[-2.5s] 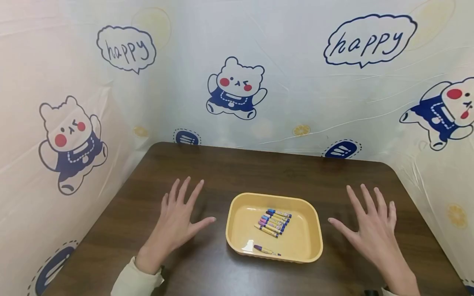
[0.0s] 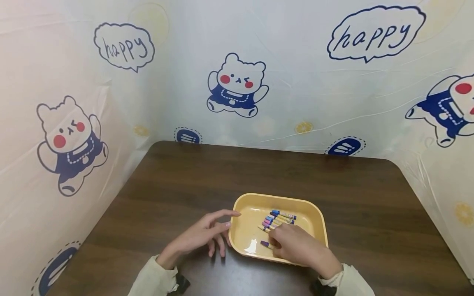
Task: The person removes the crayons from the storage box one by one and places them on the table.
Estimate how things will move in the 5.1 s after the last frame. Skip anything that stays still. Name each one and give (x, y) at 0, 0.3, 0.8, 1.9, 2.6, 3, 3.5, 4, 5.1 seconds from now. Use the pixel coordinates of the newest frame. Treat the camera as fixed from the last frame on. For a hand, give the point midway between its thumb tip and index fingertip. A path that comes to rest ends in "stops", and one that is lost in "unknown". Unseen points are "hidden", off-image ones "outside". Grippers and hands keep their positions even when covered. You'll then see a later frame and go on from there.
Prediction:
dark purple crayon: (269, 246) (268, 241) (279, 224) (309, 212) (335, 217) (339, 222) (339, 230) stops
right hand: (270, 250) (267, 246) (273, 228) (301, 214) (328, 217) (332, 221) (331, 230) (331, 232) (334, 226)

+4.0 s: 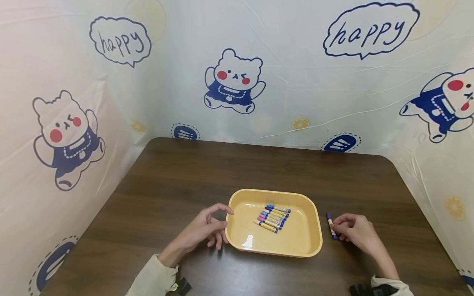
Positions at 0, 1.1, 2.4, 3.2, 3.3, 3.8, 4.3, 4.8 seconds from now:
cream crayon: (265, 226) (265, 226) (265, 226) (265, 226) (264, 227) (267, 235) stops
right hand: (325, 226) (328, 221) (288, 214) (262, 229) (260, 231) (263, 236) stops

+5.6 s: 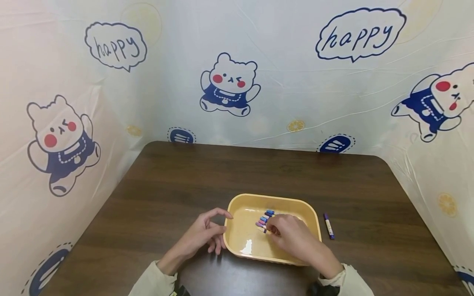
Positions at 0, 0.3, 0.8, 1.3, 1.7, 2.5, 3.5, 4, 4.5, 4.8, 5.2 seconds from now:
cream crayon: (269, 233) (275, 229) (286, 218) (304, 206) (315, 208) (337, 219) (331, 224) stops
right hand: (262, 234) (266, 231) (280, 220) (298, 210) (310, 211) (331, 220) (324, 225) (323, 226) (325, 225) (325, 219) (315, 210)

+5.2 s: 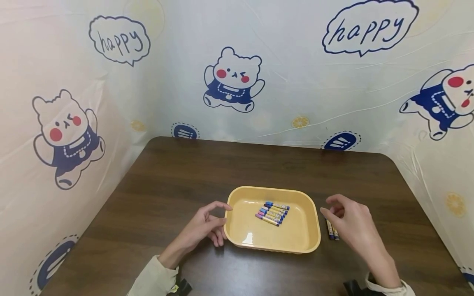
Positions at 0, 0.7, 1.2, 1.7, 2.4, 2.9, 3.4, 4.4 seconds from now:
right hand: (318, 208) (279, 206) (267, 208) (262, 215) (261, 225) (259, 224) (260, 223) (265, 214)

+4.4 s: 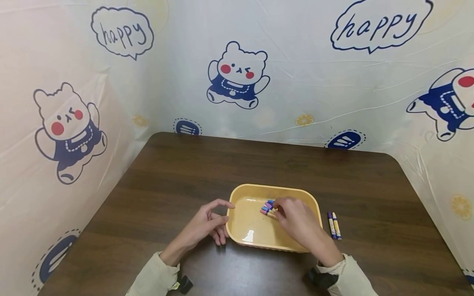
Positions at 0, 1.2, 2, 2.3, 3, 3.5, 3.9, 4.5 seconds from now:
light purple crayon: (273, 215) (296, 206) (324, 207) (338, 211) (347, 224) (346, 225) stops
right hand: (268, 213) (289, 206) (316, 208) (330, 210) (338, 221) (337, 223) stops

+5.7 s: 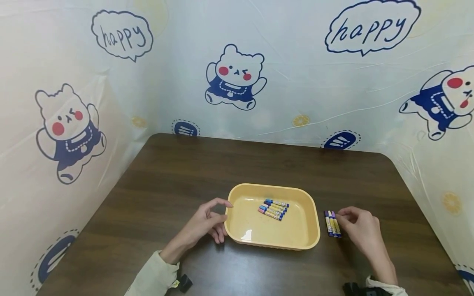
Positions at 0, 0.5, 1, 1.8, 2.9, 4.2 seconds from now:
right hand: (331, 216) (320, 206) (299, 202) (267, 209) (263, 216) (266, 221)

